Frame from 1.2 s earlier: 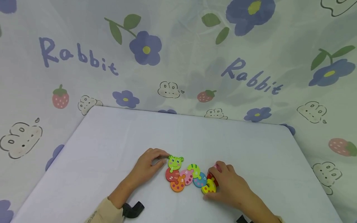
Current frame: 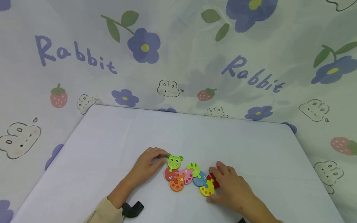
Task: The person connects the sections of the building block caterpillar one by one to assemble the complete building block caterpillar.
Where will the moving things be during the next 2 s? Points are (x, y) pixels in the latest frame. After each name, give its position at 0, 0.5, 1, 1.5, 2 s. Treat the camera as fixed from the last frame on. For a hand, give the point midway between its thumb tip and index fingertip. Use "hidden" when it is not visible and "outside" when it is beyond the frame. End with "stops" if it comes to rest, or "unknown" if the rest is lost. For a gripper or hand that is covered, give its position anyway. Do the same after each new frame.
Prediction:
caterpillar block front section with green head: (185, 175) (185, 175) (185, 170) (186, 162) (186, 162)
yellow, red and pink caterpillar tail section: (211, 181) (211, 182) (212, 176) (212, 169) (212, 166)
right hand: (206, 189) (208, 187) (210, 178) (210, 171) (214, 164)

